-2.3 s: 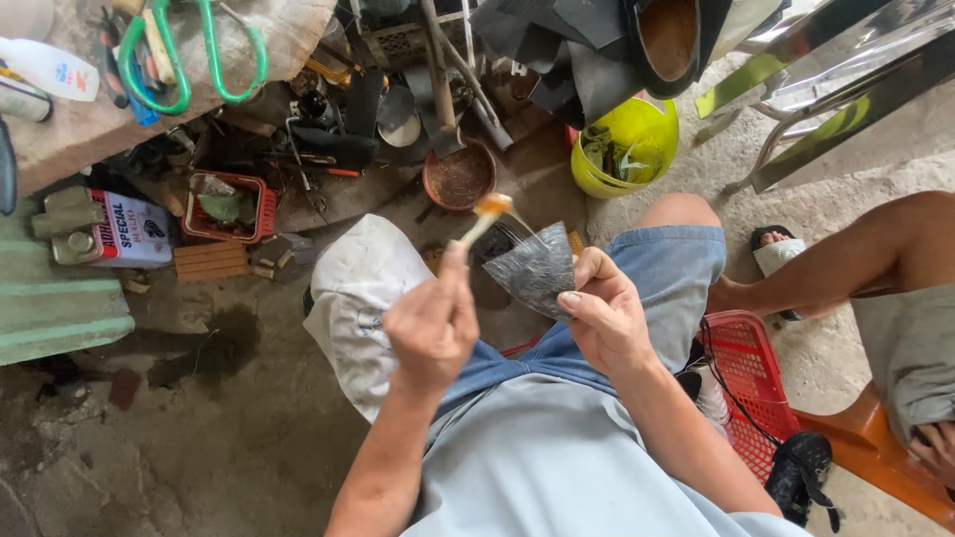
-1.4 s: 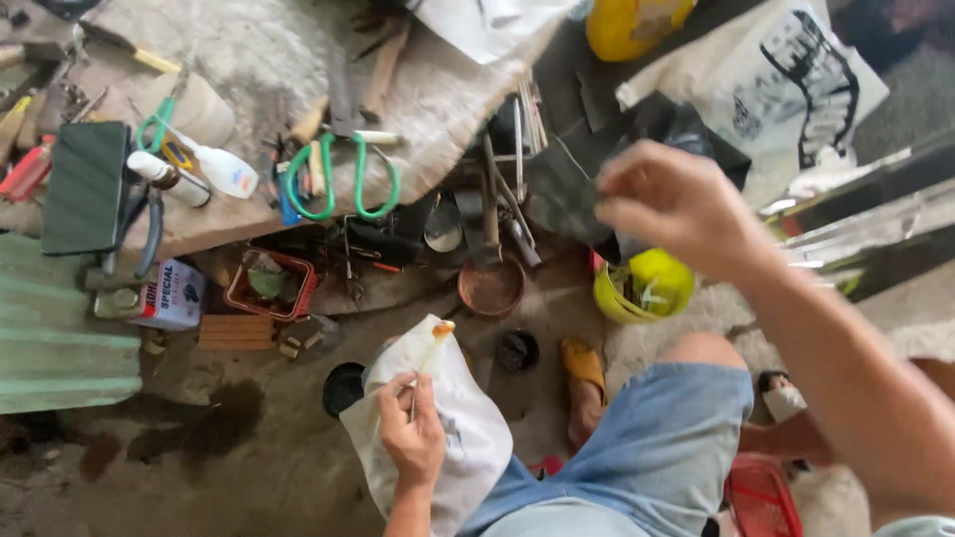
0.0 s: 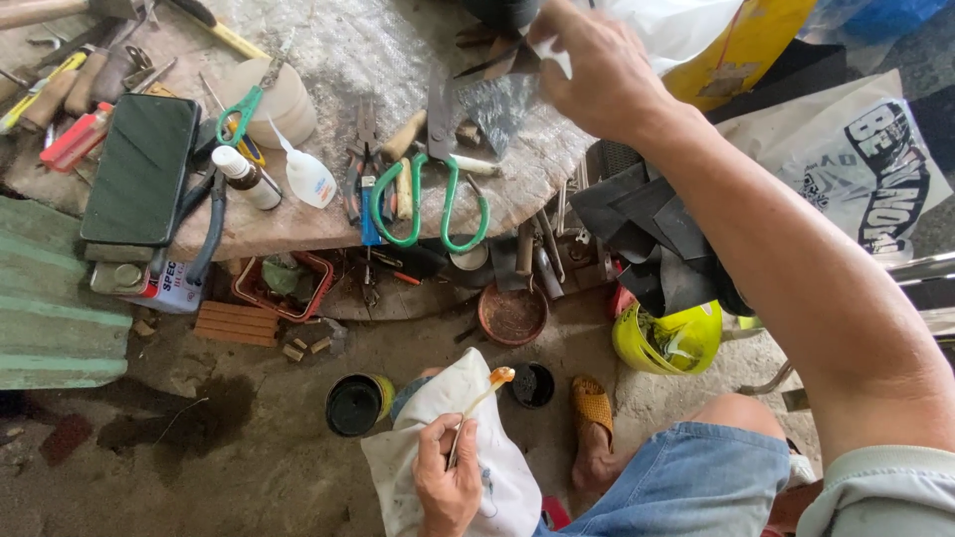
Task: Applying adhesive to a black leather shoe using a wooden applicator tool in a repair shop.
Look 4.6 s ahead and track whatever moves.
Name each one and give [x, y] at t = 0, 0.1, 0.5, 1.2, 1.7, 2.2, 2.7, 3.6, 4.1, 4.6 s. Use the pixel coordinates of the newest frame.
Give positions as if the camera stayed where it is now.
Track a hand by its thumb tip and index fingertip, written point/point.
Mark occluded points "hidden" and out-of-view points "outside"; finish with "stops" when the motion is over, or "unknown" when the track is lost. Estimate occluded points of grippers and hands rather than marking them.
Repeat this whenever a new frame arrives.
glue applicator brush: [475, 406] [475, 400] [466, 414] [471, 396] [477, 393] [485, 400] [473, 437] outside [836, 523] [841, 518]
black leather loafer: [755, 272] [755, 272] [755, 272] [755, 272] [758, 239] outside [840, 431] [842, 453] [851, 463] [853, 459]
left hand: [472, 429]/[463, 421] [471, 425]/[462, 420] [457, 433]/[448, 432] [464, 421]/[454, 414] [474, 426]/[464, 416] [468, 427]/[462, 413] [445, 496]/[453, 483] outside outside outside
right hand: [550, 67]/[532, 42] [566, 64]/[556, 40] [602, 321]/[600, 314] [727, 301]/[730, 284] [753, 299]/[756, 297] outside [904, 450]/[808, 394] [912, 492]/[770, 399] [926, 513]/[766, 400] [928, 504]/[764, 397]

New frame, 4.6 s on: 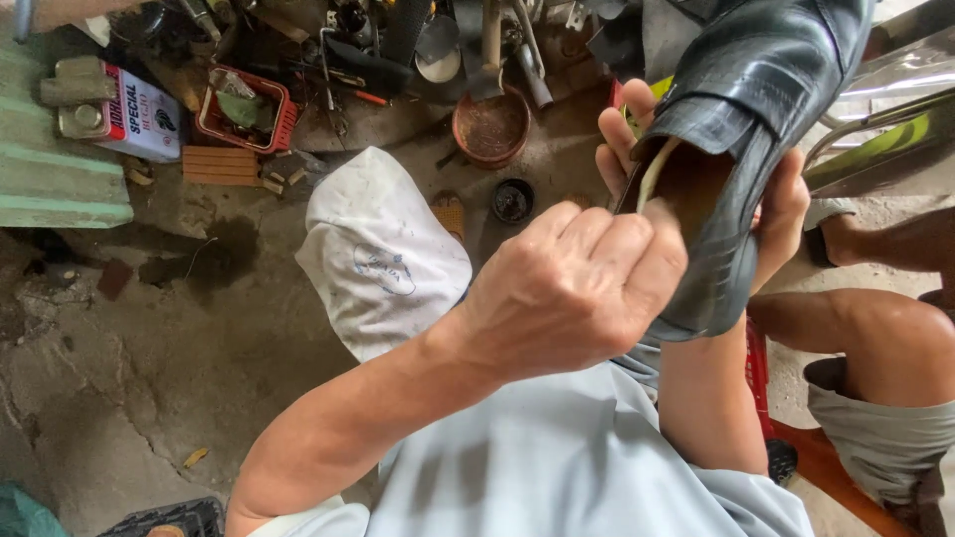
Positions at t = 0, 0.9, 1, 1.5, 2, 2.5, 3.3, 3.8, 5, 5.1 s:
glue applicator brush: [654, 173] [671, 150] [677, 146] [649, 178] [638, 194] [641, 177] [579, 220] [537, 249] [510, 244] [526, 221]
black leather loafer: [734, 142] [734, 138] [728, 144] [714, 140] [710, 148] [702, 145] [669, 166] [640, 160] [563, 182] [569, 183]
left hand: [645, 231]/[652, 215] [670, 187]/[676, 190] [683, 171]/[675, 203] [646, 223]/[642, 246] [666, 252]/[624, 271] [654, 234]/[631, 243] [617, 201]/[624, 216] [477, 267]/[499, 260] [532, 234]/[529, 237] [537, 245]/[532, 245]
right hand: [795, 166]/[654, 96] [799, 164]/[751, 94] [796, 155]/[738, 118] [776, 160]/[654, 96] [771, 166]/[637, 96] [762, 165]/[639, 114] [723, 168]/[628, 129] [680, 152]/[602, 147] [599, 163]/[537, 183] [602, 182]/[526, 168]

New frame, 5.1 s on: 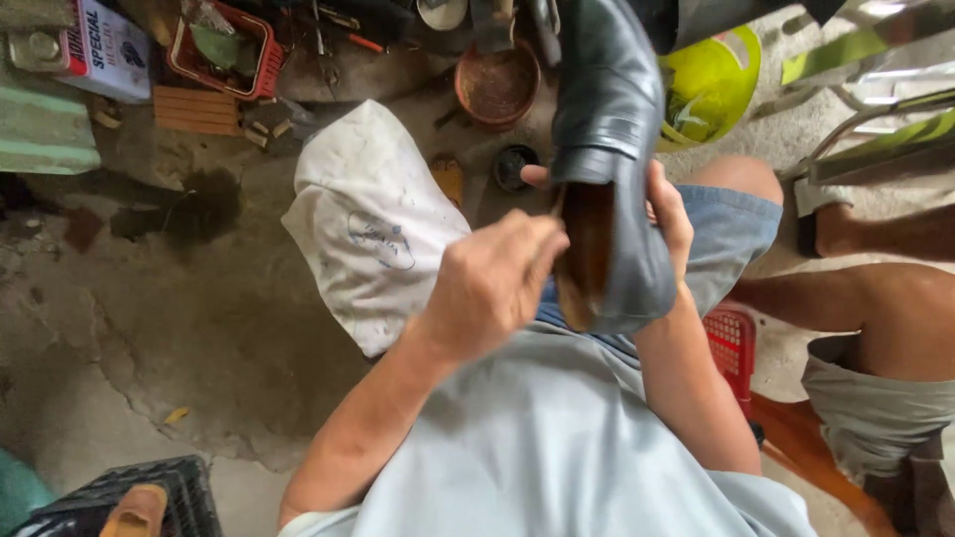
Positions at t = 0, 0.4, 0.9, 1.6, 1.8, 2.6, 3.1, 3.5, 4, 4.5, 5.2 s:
glue applicator brush: [558, 206] [579, 251] [567, 237] hidden hidden hidden hidden hidden hidden hidden hidden
black leather loafer: [609, 164] [659, 158] [664, 150] [650, 141] [661, 134] [628, 126] [652, 146] [629, 149] [639, 151] [616, 140] [612, 130]
left hand: [569, 233]/[562, 233] [587, 301]/[602, 270] [541, 254]/[561, 226] [577, 210]/[597, 211] [585, 205]/[597, 205] [595, 196]/[591, 215] [584, 198]/[575, 242] [575, 205]/[573, 242] [574, 205]/[581, 205] [544, 194]/[549, 205] [552, 195]/[535, 214]
right hand: [646, 165]/[556, 141] [731, 216]/[585, 112] [739, 189]/[618, 109] [728, 173]/[628, 102] [736, 158]/[635, 89] [705, 145]/[561, 96] [833, 185]/[723, 53] [785, 148]/[697, 57] [827, 131]/[720, 54] [819, 107]/[709, 40] [792, 88]/[700, 43]

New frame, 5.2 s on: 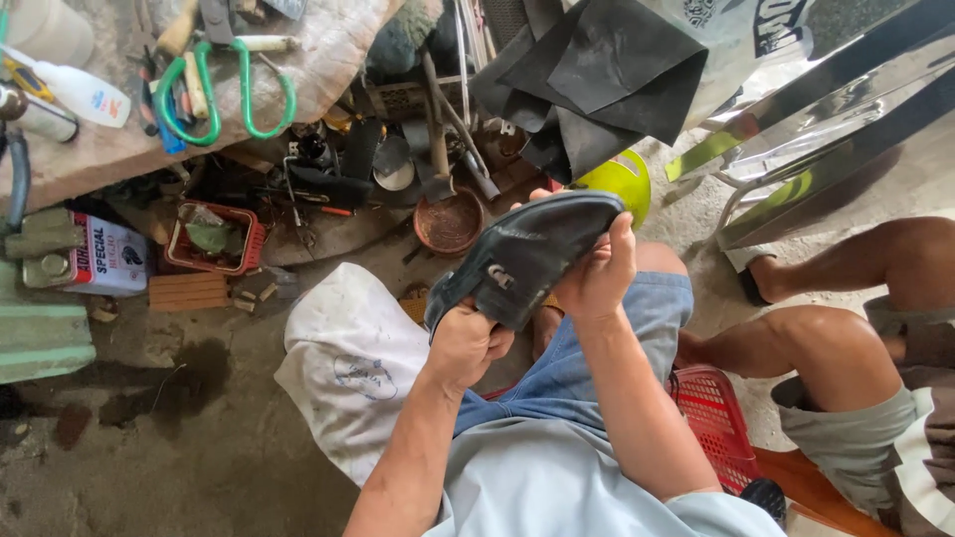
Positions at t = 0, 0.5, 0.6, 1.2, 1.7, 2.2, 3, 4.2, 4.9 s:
glue applicator brush: hidden hidden hidden hidden hidden hidden hidden [238, 296] [279, 239]
black leather loafer: [522, 257] [525, 262] [530, 260] [524, 260] [553, 245] [545, 250] [531, 250] [393, 334] [416, 301]
left hand: [502, 305]/[491, 324] [514, 303]/[495, 327] [514, 300]/[498, 322] [507, 301]/[493, 324] [525, 285]/[502, 306] [494, 289]/[504, 300] [491, 281]/[491, 295] [266, 344]/[257, 311] [302, 301]/[285, 273]
right hand: [628, 211]/[561, 194] [631, 222]/[559, 193] [637, 214]/[568, 189] [621, 213]/[560, 183] [656, 184]/[588, 172] [662, 186]/[595, 173] [648, 192]/[581, 182] [482, 261]/[452, 267] [462, 250]/[437, 262]

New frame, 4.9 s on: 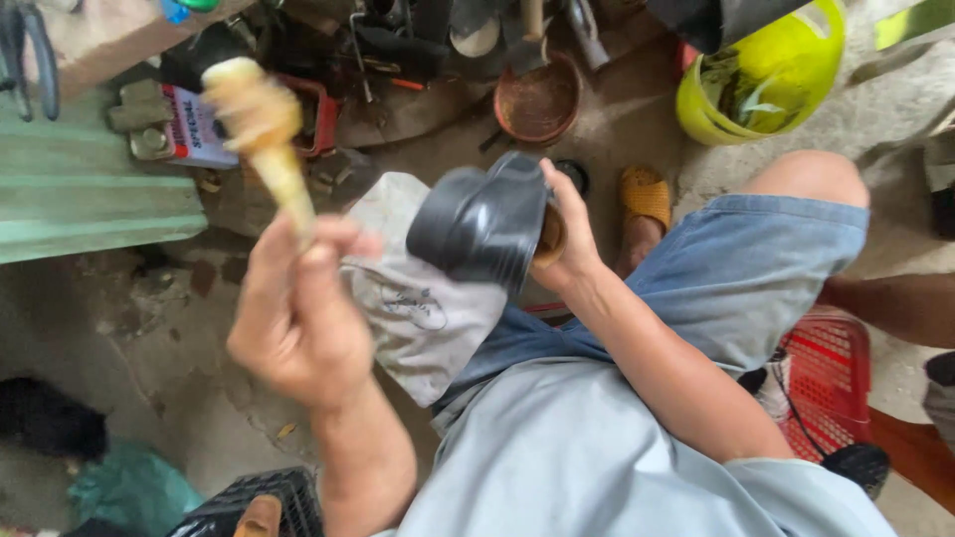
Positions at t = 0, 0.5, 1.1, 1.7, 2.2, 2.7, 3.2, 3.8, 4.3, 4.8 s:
glue applicator brush: [281, 172] [577, 345] [558, 282] [577, 288] [570, 254] [502, 264] hidden hidden hidden hidden
black leather loafer: [480, 221] [636, 122] [611, 143] [634, 187] [534, 156] [531, 177] [494, 230] [477, 238] [472, 242] [465, 254]
left hand: [319, 250]/[289, 220] [521, 383]/[530, 369] [559, 293]/[588, 261] [562, 281]/[593, 271] [536, 297]/[561, 269] [479, 281]/[499, 260] [429, 273]/[446, 254] [458, 272]/[478, 269] [465, 272]/[480, 263] [469, 263]/[489, 267]
right hand: [543, 161]/[510, 173] [605, 125]/[566, 132] [631, 155]/[605, 155] [630, 118]/[595, 113] [680, 121]/[640, 105] [693, 125]/[689, 123] [598, 179]/[588, 160] [589, 190]/[576, 158] [588, 193]/[575, 158] [578, 210]/[565, 172]

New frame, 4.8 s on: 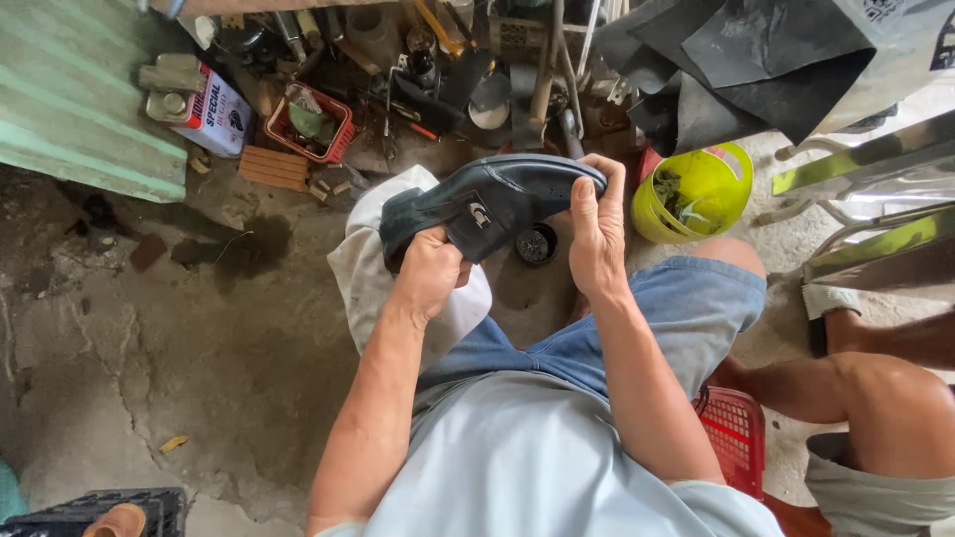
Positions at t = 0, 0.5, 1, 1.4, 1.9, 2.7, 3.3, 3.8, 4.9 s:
left hand: [464, 249]/[483, 252] [469, 246]/[468, 259] [462, 238]/[467, 247] [456, 225]/[447, 238] [477, 233]/[456, 250] [445, 235]/[438, 257] [454, 231]/[442, 253] [453, 241]/[444, 256] [481, 231]/[460, 261]
right hand: [586, 179]/[576, 162] [588, 183]/[578, 166] [589, 178]/[579, 162] [588, 167]/[577, 153] [584, 177]/[573, 160] [586, 168]/[573, 155] [595, 164]/[582, 150] stops

